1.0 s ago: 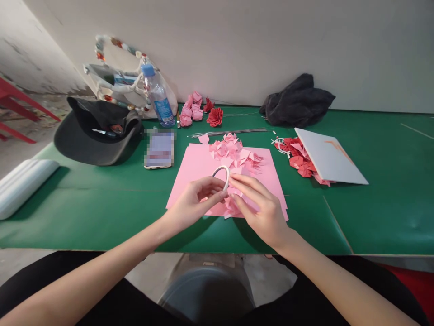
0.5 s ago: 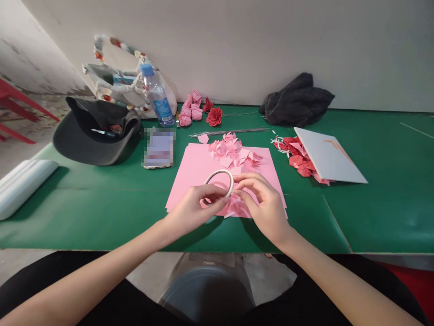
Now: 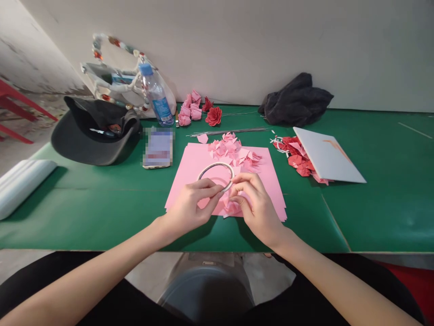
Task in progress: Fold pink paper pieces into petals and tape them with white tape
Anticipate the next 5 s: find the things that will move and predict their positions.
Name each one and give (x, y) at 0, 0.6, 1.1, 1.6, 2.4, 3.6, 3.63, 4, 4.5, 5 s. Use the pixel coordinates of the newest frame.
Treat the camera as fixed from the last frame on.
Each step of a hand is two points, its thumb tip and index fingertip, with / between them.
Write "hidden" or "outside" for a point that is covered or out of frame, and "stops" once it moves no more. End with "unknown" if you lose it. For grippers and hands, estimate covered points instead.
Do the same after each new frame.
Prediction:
white tape roll: (216, 178) (217, 180) (220, 184) (199, 174) stops
left hand: (221, 195)/(230, 193) (223, 193)/(230, 194) (226, 194)/(234, 197) (210, 183)/(210, 185) (214, 187)/(218, 186) (226, 192)/(225, 195) (225, 191)/(224, 194) (226, 194)/(227, 196) (227, 198)/(228, 199) (230, 200)/(229, 200)
right hand: (236, 193)/(233, 199) (234, 193)/(236, 177) (239, 193)/(231, 197) (233, 197)/(216, 178) (230, 203)/(213, 187) (233, 189)/(233, 178) (234, 188)/(235, 180) (229, 194)/(231, 195) (229, 197)/(231, 198) (228, 198)/(230, 199)

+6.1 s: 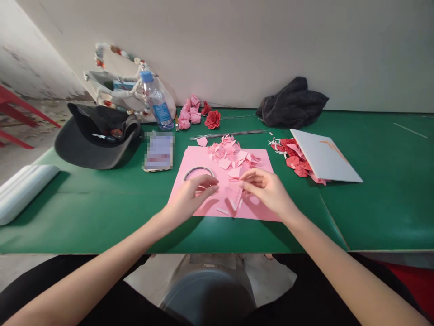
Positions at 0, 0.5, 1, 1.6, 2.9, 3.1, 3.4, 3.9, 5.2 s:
white tape roll: (199, 179) (207, 179) (220, 180) (216, 177) (201, 179) stops
pink paper petal: hidden hidden hidden hidden hidden (229, 194) (220, 190) stops
left hand: (218, 188)/(220, 187) (211, 188)/(214, 190) (228, 195)/(231, 192) (219, 196)/(231, 191) (227, 197)/(227, 185) (241, 208)/(238, 190) (232, 193)/(229, 197) (231, 191)/(224, 197) (232, 194)/(220, 204)
right hand: (240, 183)/(242, 181) (253, 174)/(248, 171) (237, 193)/(227, 185) (238, 194)/(232, 199) (253, 175)/(253, 157) (238, 189)/(244, 167) (236, 189)/(244, 169) (237, 187)/(237, 190) (233, 190)/(238, 176)

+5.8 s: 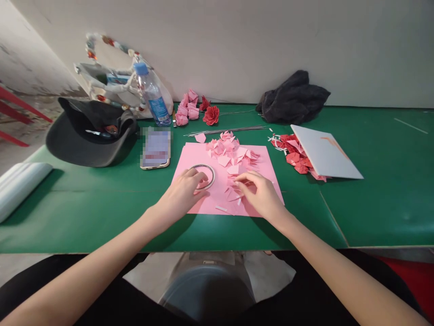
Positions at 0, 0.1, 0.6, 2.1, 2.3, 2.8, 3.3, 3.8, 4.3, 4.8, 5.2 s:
white tape roll: (201, 177) (200, 176) (218, 177) (220, 180) (199, 164) (198, 174) stops
pink paper petal: hidden hidden hidden hidden hidden (223, 184) (224, 201) (219, 200) (222, 205) stops
left hand: (211, 190)/(209, 187) (205, 187)/(205, 188) (228, 190)/(230, 186) (224, 190)/(229, 195) (207, 173)/(211, 173) (216, 186)/(217, 183) (229, 195)/(228, 198) (225, 190)/(225, 193) (228, 195)/(229, 197) (230, 200)/(230, 198) (229, 197)/(230, 200)
right hand: (238, 183)/(234, 182) (240, 181)/(234, 180) (235, 190)/(225, 172) (237, 192)/(228, 196) (233, 204)/(221, 208) (234, 187)/(221, 172) (232, 190)/(233, 163) (237, 185)/(238, 183) (231, 191)/(233, 191) stops

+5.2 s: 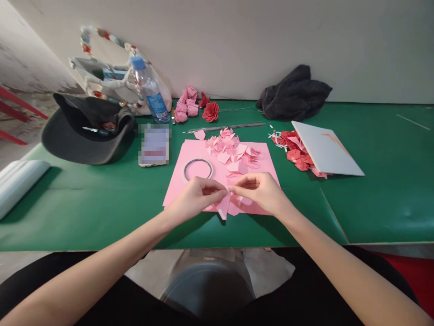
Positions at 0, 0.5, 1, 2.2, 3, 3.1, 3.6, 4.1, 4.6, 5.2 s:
white tape roll: (198, 170) (198, 170) (207, 171) (217, 171) (188, 162) (193, 171) (196, 175) stops
pink paper petal: (223, 205) (227, 200) (232, 183) hidden hidden hidden hidden hidden hidden hidden
pink paper petal: hidden hidden hidden hidden hidden hidden (239, 163) (226, 179) (223, 181) (217, 181)
left hand: (228, 194)/(229, 198) (226, 189)/(227, 194) (210, 180)/(214, 180) (223, 186)/(231, 188) (203, 173)/(204, 178) (210, 182)/(207, 188) (212, 186)/(211, 183) (232, 186)/(229, 182) (229, 186)/(225, 190) (228, 189)/(220, 195)
right hand: (231, 188)/(233, 188) (231, 187)/(234, 189) (234, 184)/(227, 175) (238, 182)/(236, 184) (241, 171)/(242, 145) (239, 171)/(236, 148) (255, 163)/(243, 143) (233, 179)/(236, 159) (232, 185)/(234, 163) (237, 179)/(236, 169)

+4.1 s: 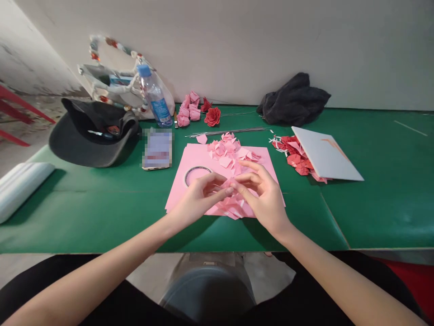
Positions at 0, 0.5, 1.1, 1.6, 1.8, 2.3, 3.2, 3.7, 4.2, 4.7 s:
pink paper petal: (229, 184) (226, 186) (219, 186) (223, 187) (223, 187) (224, 188) (222, 191) (223, 192) (234, 184) (232, 189)
left hand: (234, 191)/(231, 187) (231, 190)/(227, 194) (230, 194)/(223, 199) (233, 195)/(223, 202) (233, 195)/(224, 202) (232, 195)/(228, 201) (237, 195)/(228, 203) (237, 196)/(230, 203) (226, 192)/(224, 185) (208, 182)/(206, 186)
right hand: (236, 184)/(239, 164) (235, 190)/(236, 168) (239, 184)/(239, 174) (236, 190)/(235, 190) (236, 189)/(236, 192) (236, 188)/(236, 189) (233, 192)/(235, 192) (230, 195)/(232, 188) (241, 181)/(243, 181) (243, 180)/(239, 177)

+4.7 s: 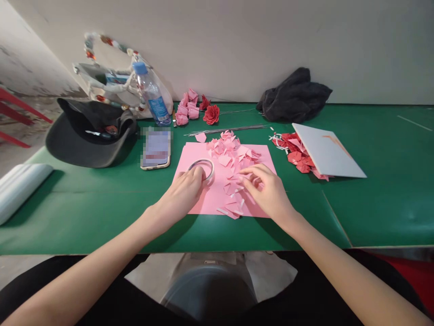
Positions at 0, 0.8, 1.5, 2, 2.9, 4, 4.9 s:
white tape roll: (201, 172) (224, 177) (206, 167) (199, 174) stops
pink paper petal: hidden hidden hidden hidden (218, 191) (225, 195) (233, 188)
left hand: (207, 181)/(205, 186) (231, 191)/(238, 181) (209, 175)/(215, 178) (216, 187)/(216, 186) (224, 180)/(225, 192) (230, 187)/(231, 196) (226, 184)/(227, 191)
right hand: (242, 178)/(238, 176) (239, 189)/(230, 176) (238, 196)/(230, 201) (233, 181)/(219, 163) (238, 173)/(241, 173) (234, 184)/(236, 183) (237, 180)/(242, 180)

